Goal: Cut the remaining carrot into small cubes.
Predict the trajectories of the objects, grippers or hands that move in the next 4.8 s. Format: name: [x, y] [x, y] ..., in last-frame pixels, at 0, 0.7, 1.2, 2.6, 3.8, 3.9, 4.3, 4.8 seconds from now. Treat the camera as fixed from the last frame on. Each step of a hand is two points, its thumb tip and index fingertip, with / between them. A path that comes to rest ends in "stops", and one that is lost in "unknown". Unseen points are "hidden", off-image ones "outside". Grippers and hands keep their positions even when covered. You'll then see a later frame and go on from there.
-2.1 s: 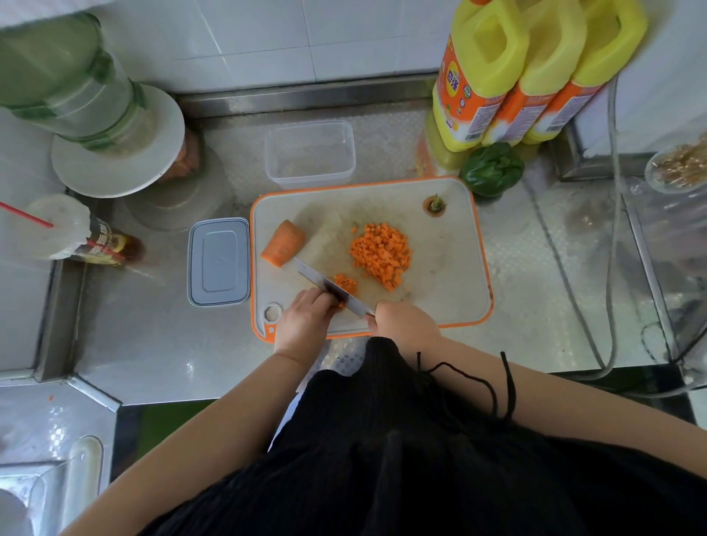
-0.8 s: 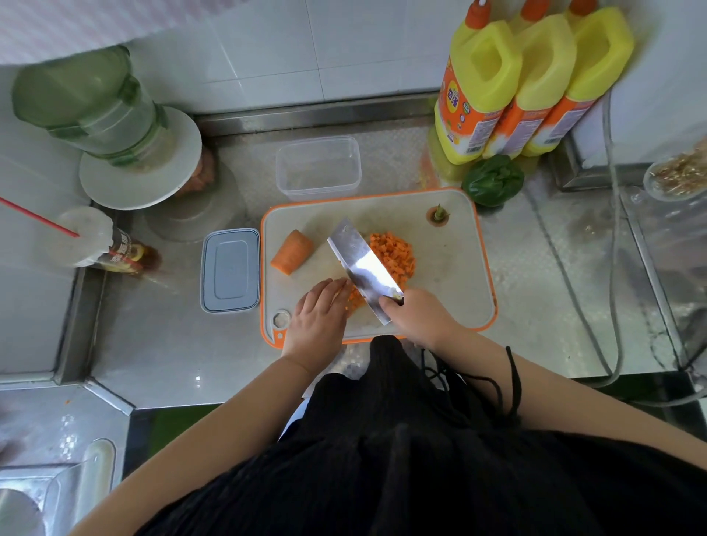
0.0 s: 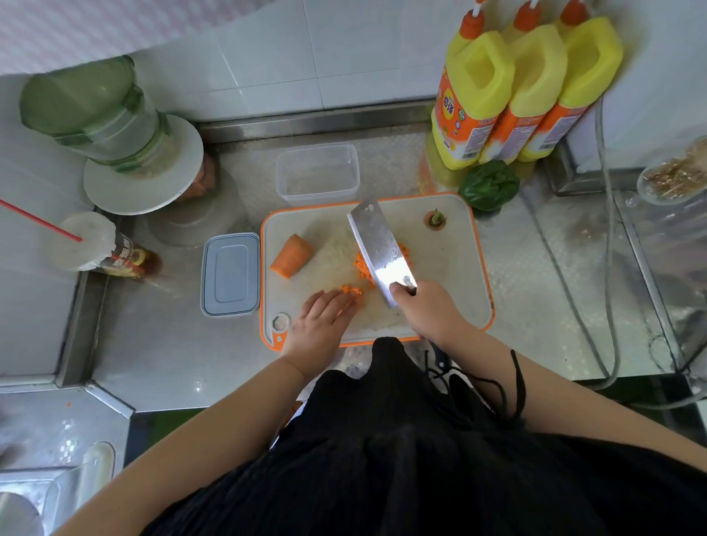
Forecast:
steel cleaver with black handle: [382, 252] [336, 318] [387, 261] [375, 259] [434, 263] [438, 252] [410, 245] [369, 266]
large carrot chunk: [292, 255] [293, 255] [294, 254] [330, 286] [345, 300] [345, 300] [349, 300] [345, 290]
large pile of diced carrot: [381, 261] [381, 261] [399, 253] [390, 252] [395, 265] [396, 261] [393, 255] [393, 255]
left hand: [336, 321]/[352, 301] [267, 251]/[265, 245] [285, 258]/[281, 250] [329, 302]/[323, 271] [366, 236]/[368, 233] [362, 231]/[366, 233] [355, 284]/[336, 271] [357, 307]/[345, 278]
right hand: [395, 284]/[413, 308] [377, 325]/[397, 334] [411, 284]/[425, 300] [400, 285]/[415, 296] [455, 303]/[467, 292] [455, 295]/[469, 287] [435, 286]/[449, 275] [399, 297]/[407, 305]

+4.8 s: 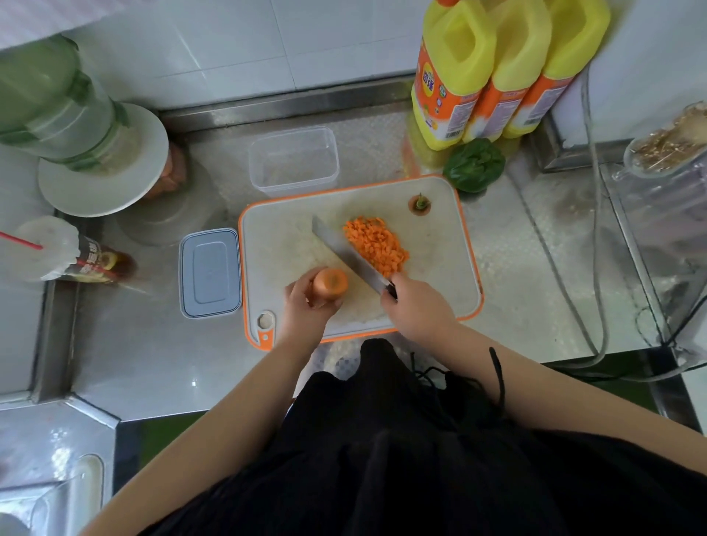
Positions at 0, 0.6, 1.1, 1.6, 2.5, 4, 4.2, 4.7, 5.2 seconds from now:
steel cleaver with black handle: [353, 257] [338, 268] [339, 261] [347, 251] [333, 252] [349, 257] [341, 258] stops
left hand: [343, 301]/[330, 271] [335, 289]/[336, 284] [340, 288]/[339, 295] [339, 279]/[343, 295] [341, 276]/[340, 291] [334, 291]/[315, 270] [329, 279]/[314, 266] [326, 272]/[319, 267] [324, 273]/[318, 266]
right hand: [386, 288]/[394, 296] [368, 303]/[373, 310] [370, 294]/[379, 309] [378, 285]/[387, 297] [378, 291]/[374, 294] [378, 292]/[390, 306] [370, 293]/[382, 308] [371, 284]/[382, 296] [372, 287]/[381, 300]

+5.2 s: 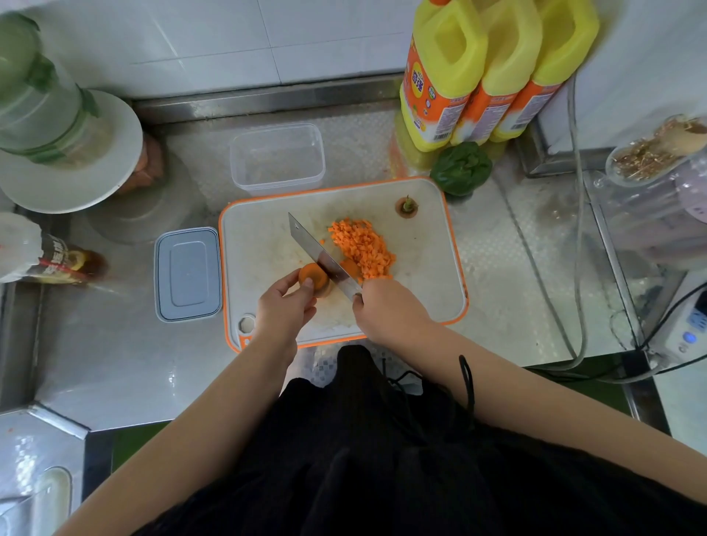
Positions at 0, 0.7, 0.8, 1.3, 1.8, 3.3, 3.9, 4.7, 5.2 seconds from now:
steel cleaver with black handle: [326, 260] [326, 263] [324, 263] [322, 267] [331, 262] [357, 300] [398, 219] [389, 227] [367, 247]
large carrot chunk: [313, 276] [313, 277] [313, 277] [315, 279] [298, 274] hidden [279, 283] stops
carrot slice and its strips: [350, 267] [350, 267] [350, 267] [350, 267] [350, 267] [350, 267] [348, 268] [345, 266] [339, 314]
left hand: [309, 277]/[302, 268] [308, 278]/[302, 268] [308, 278]/[302, 269] [314, 282]/[304, 269] [304, 285]/[287, 252] [320, 226]/[321, 228] [357, 274]/[346, 266] [352, 262]/[341, 258] [335, 308]/[345, 311]
right hand: [358, 293]/[367, 306] [354, 297]/[360, 307] [353, 297]/[359, 308] [354, 298]/[356, 306] [361, 293]/[368, 307] [401, 323]/[407, 311] [422, 264]/[432, 252] [418, 272]/[429, 260] [397, 283]/[401, 275]

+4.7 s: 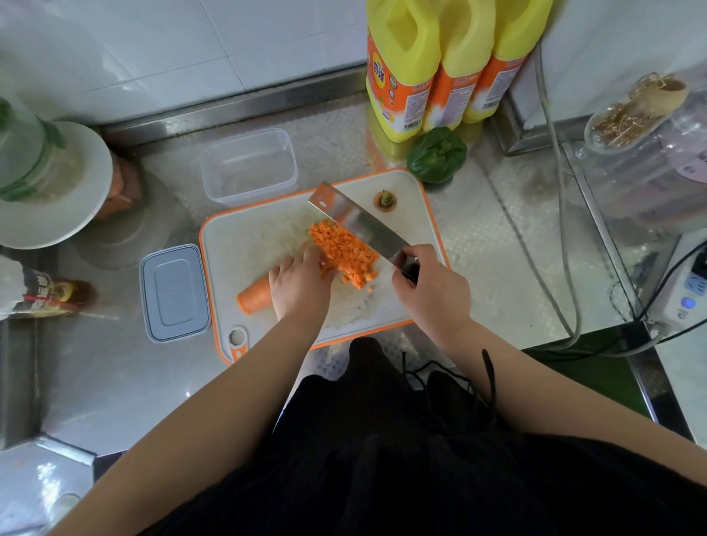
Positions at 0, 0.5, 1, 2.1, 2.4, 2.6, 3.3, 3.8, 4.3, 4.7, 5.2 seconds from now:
steel cleaver with black handle: [363, 224] [343, 247] [338, 280] [338, 292] [337, 293] [333, 291] [326, 292] [321, 289] [321, 291] [318, 295] [315, 283]
carrot slice and its strips: [327, 269] [327, 317] [329, 314] [336, 305] [337, 306] [336, 307] [335, 307] [333, 308] [333, 308] [334, 301] [332, 308]
left hand: [333, 264]/[322, 261] [322, 311]/[333, 313] [317, 331]/[327, 314] [334, 301]/[332, 303] [332, 300]/[332, 303] [333, 301]/[332, 302] [328, 306]/[330, 305] [326, 309]/[329, 305] [324, 306]/[326, 307] stops
right hand: [398, 267]/[408, 254] [377, 281]/[381, 271] [374, 302]/[378, 304] [372, 312]/[381, 320] [371, 316]/[381, 327] [370, 319]/[376, 330] [364, 319]/[372, 327] [358, 318]/[365, 328] [356, 319]/[366, 329] [362, 327]/[359, 332] [341, 310]/[357, 326]

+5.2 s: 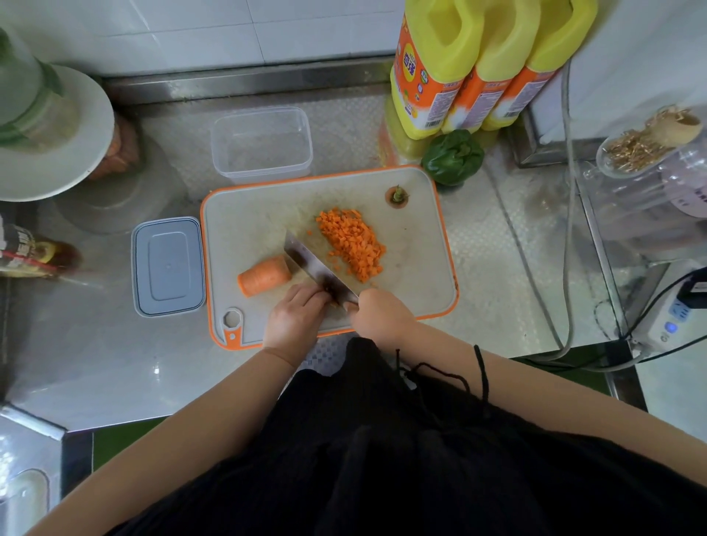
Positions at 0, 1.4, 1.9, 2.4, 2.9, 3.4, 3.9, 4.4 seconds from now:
steel cleaver with black handle: [321, 272] [329, 275] [327, 280] [323, 278] [328, 272] [327, 278] [348, 301] [351, 278]
left hand: [323, 300]/[325, 298] [325, 300]/[323, 300] [326, 294]/[328, 292] [324, 297]/[330, 291] [323, 301]/[329, 295] [322, 301]/[324, 300] [339, 280]/[330, 286] [346, 242]/[346, 235]
right hand: [346, 302]/[360, 320] [359, 305]/[370, 316] [359, 313]/[366, 323] [366, 319]/[362, 323] [355, 304]/[366, 317] [359, 305]/[371, 325] [372, 317]/[373, 308] [372, 295]/[381, 299]

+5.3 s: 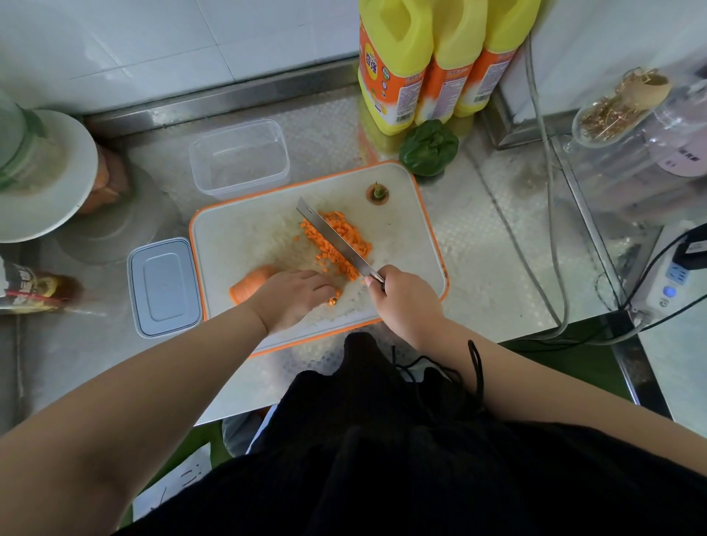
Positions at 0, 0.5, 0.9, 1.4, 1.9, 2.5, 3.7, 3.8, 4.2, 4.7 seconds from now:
steel cleaver with black handle: [340, 243] [336, 246] [336, 253] [343, 257] [338, 269] [331, 280] [330, 272] [329, 271] [332, 269] [323, 279]
carrot slice and its strips: [333, 296] [336, 291] [335, 287] [333, 281] [324, 283] [317, 288] stops
left hand: [312, 300]/[326, 294] [308, 305]/[326, 296] [324, 318]/[328, 302] [331, 286]/[325, 276] [325, 284]/[319, 276] [318, 292]/[310, 282] [328, 298]/[317, 289] [333, 294]/[321, 288] [321, 285]/[316, 287] [319, 284]/[319, 286]
right hand: [369, 275]/[381, 288] [368, 276]/[379, 290] [366, 281]/[379, 294] [374, 284]/[387, 301] [371, 291]/[384, 303] [364, 298]/[379, 306] [360, 297]/[375, 309] [358, 295]/[374, 307] [363, 292]/[378, 306] [360, 309]/[367, 315]

